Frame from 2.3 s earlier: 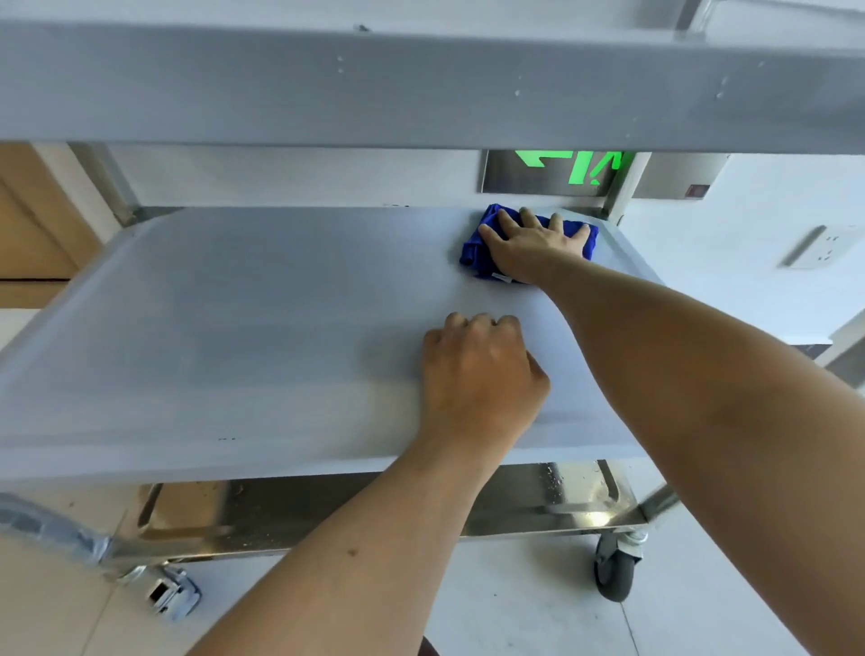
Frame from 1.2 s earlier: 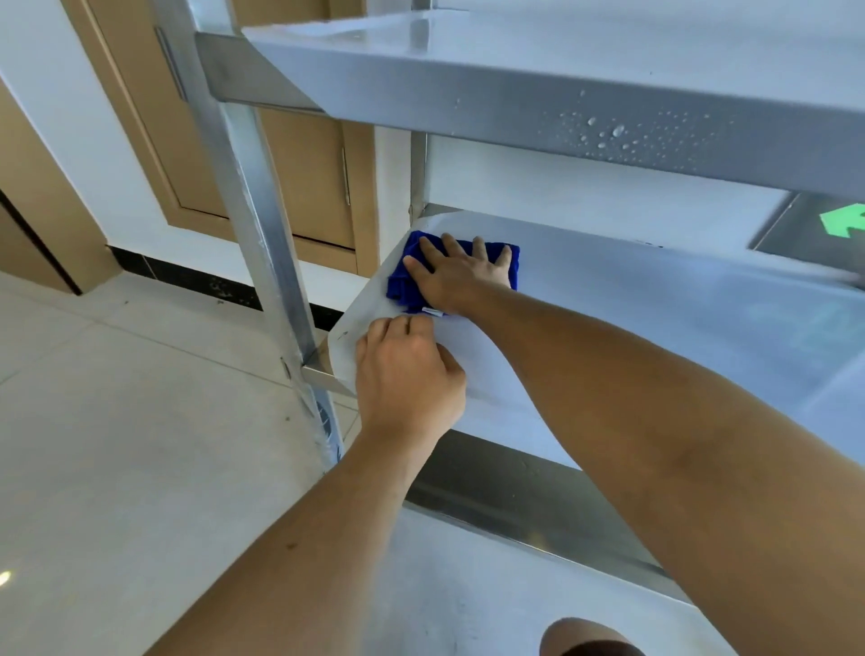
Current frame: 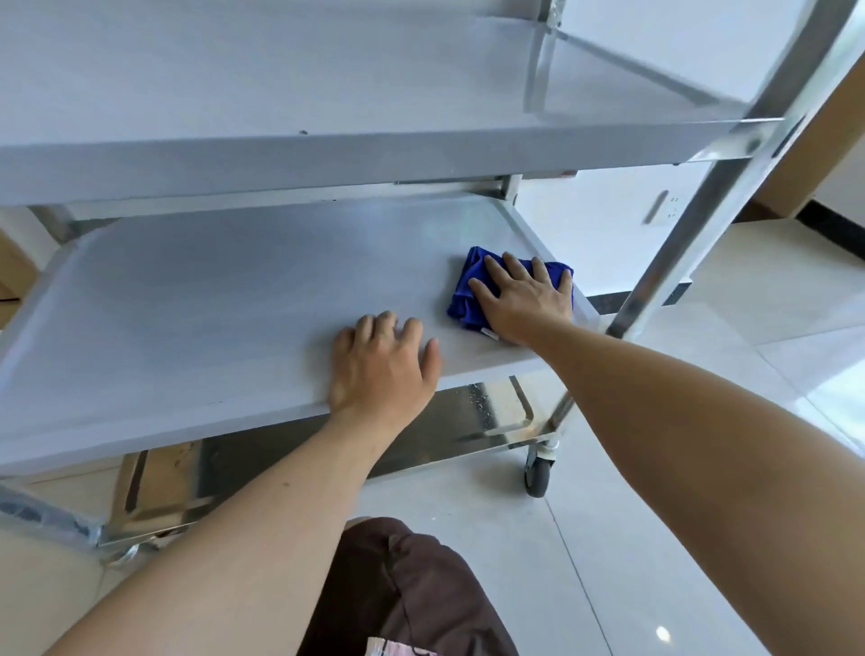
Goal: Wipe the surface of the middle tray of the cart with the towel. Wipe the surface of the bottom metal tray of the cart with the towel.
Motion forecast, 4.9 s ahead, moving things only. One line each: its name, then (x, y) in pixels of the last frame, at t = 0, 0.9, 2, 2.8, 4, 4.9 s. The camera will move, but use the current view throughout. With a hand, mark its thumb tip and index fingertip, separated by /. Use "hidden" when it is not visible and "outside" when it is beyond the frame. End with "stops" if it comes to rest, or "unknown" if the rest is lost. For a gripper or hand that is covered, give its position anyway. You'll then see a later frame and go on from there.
blue towel: (508, 291) (382, 340) (30, 478) (124, 487) (183, 395) (183, 402)
left hand: (426, 343)/(404, 343) (240, 368)/(240, 371) outside (80, 554)/(74, 535) (140, 478)/(128, 467) (136, 481)/(130, 471)
right hand: (476, 280)/(490, 256) (309, 339)/(360, 301) (25, 546)/outside (134, 499)/(119, 466) (137, 408)/(156, 372) (144, 425)/(153, 392)

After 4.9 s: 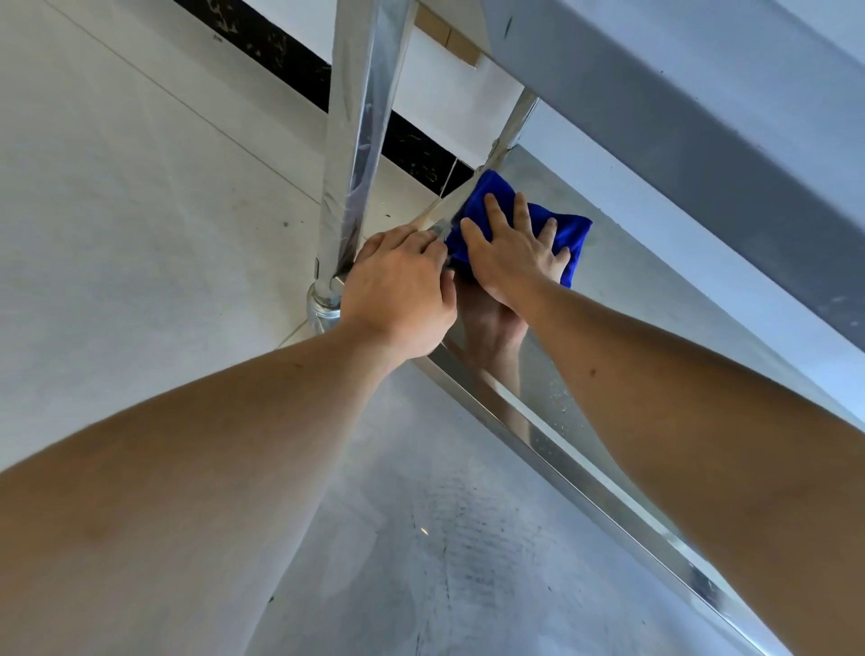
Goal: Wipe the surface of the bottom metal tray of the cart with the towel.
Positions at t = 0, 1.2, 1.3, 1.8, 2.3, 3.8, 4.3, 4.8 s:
blue towel: (516, 230) (524, 205) (524, 207) (530, 221) (548, 227) (570, 424) (630, 458) (679, 404)
left hand: (445, 270)/(433, 253) (438, 273)/(430, 252) (438, 273)/(430, 251) (439, 274)/(429, 261) (439, 273)/(430, 259) (493, 298)/(459, 280) (617, 361)/(595, 360) (646, 388)/(626, 343)
right hand: (471, 218)/(494, 193) (562, 197)/(573, 179) (561, 195)/(571, 180) (572, 201)/(581, 172) (546, 202)/(557, 214) (524, 401)/(553, 356) (575, 419)/(613, 383) (641, 370)/(679, 350)

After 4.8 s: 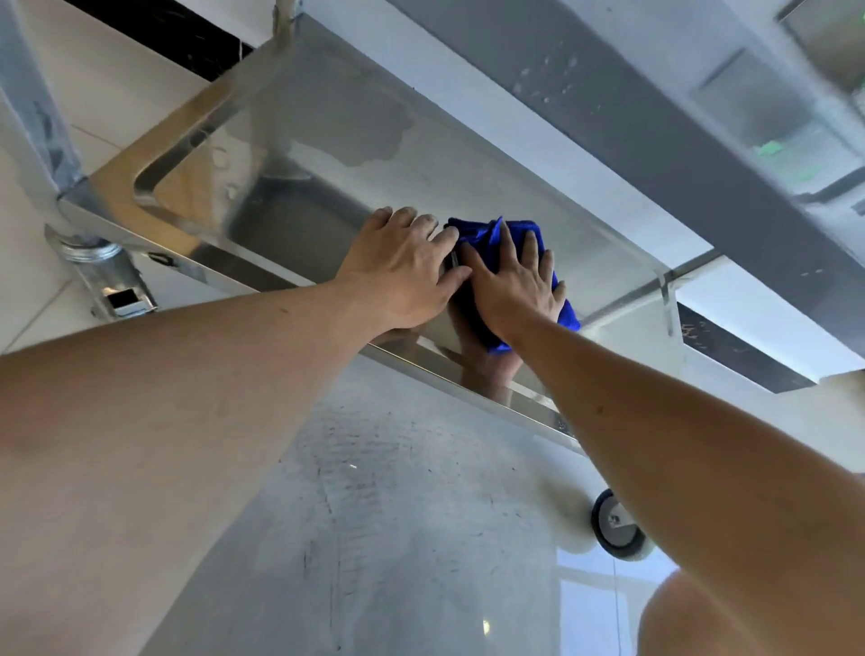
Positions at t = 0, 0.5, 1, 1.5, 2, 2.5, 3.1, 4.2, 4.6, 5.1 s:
blue towel: (507, 275) (533, 225) (547, 250) (567, 305) (603, 377) (627, 326) (643, 271) (657, 391) (626, 362) (472, 266)
left hand: (466, 262)/(449, 224) (479, 269)/(455, 228) (506, 279)/(503, 244) (506, 274)/(503, 241) (572, 285)/(560, 290) (586, 309)/(581, 288) (604, 318)/(572, 301) (603, 314)/(568, 307) (539, 276)/(529, 265) (315, 193)/(306, 182)
right hand: (467, 249)/(502, 225) (503, 197)/(531, 190) (521, 222)/(547, 211) (545, 278)/(562, 256) (577, 345)/(595, 315) (606, 298)/(622, 282) (630, 246)/(635, 243) (636, 363)/(655, 344) (595, 328)/(613, 313) (412, 237)/(442, 206)

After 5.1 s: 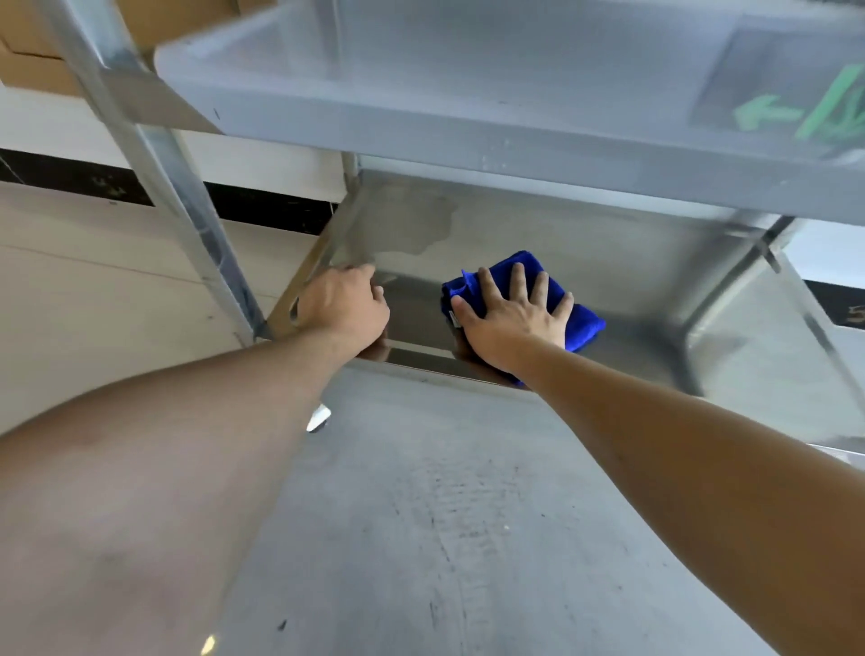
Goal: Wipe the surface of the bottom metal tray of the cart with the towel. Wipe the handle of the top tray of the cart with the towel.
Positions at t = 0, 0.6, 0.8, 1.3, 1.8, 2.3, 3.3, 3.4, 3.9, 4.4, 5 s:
blue towel: (520, 306) (374, 281) (410, 271) (565, 272) (751, 297) (728, 263) (374, 267) (384, 279) (526, 339) (527, 455) hidden
left hand: (377, 285)/(372, 279) (295, 272)/(290, 239) (343, 269)/(339, 241) (524, 279)/(520, 281) (580, 293)/(572, 298) (549, 293)/(525, 277) (358, 363)/(327, 347) (361, 362)/(328, 345) (411, 399)/(392, 358) (351, 439)/(334, 383) unknown
right hand: (458, 296)/(483, 265) (313, 288)/(323, 254) (357, 267)/(371, 239) (527, 264)/(536, 240) (705, 280)/(729, 263) (679, 245)/(706, 241) (314, 280)/(319, 259) (329, 300)/(332, 271) (497, 358)/(482, 325) (503, 437)/(463, 414) unknown

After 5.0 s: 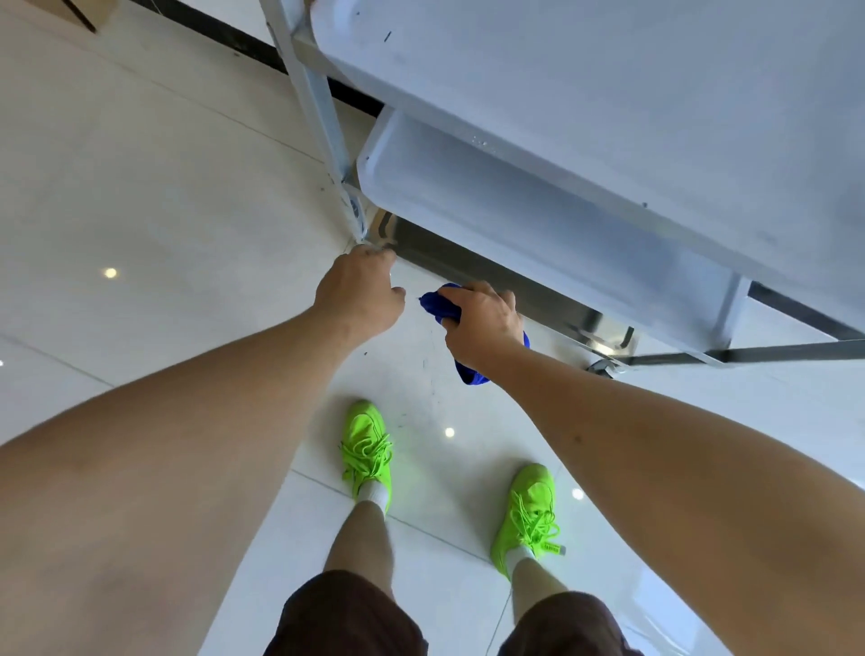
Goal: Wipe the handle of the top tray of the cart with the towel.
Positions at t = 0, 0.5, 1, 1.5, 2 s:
blue towel: (468, 329) (711, 233) hidden outside outside
left hand: (403, 286)/(393, 254) (555, 87)/(514, 25) unknown
right hand: (456, 314)/(437, 293) (685, 200)/(653, 147) unknown

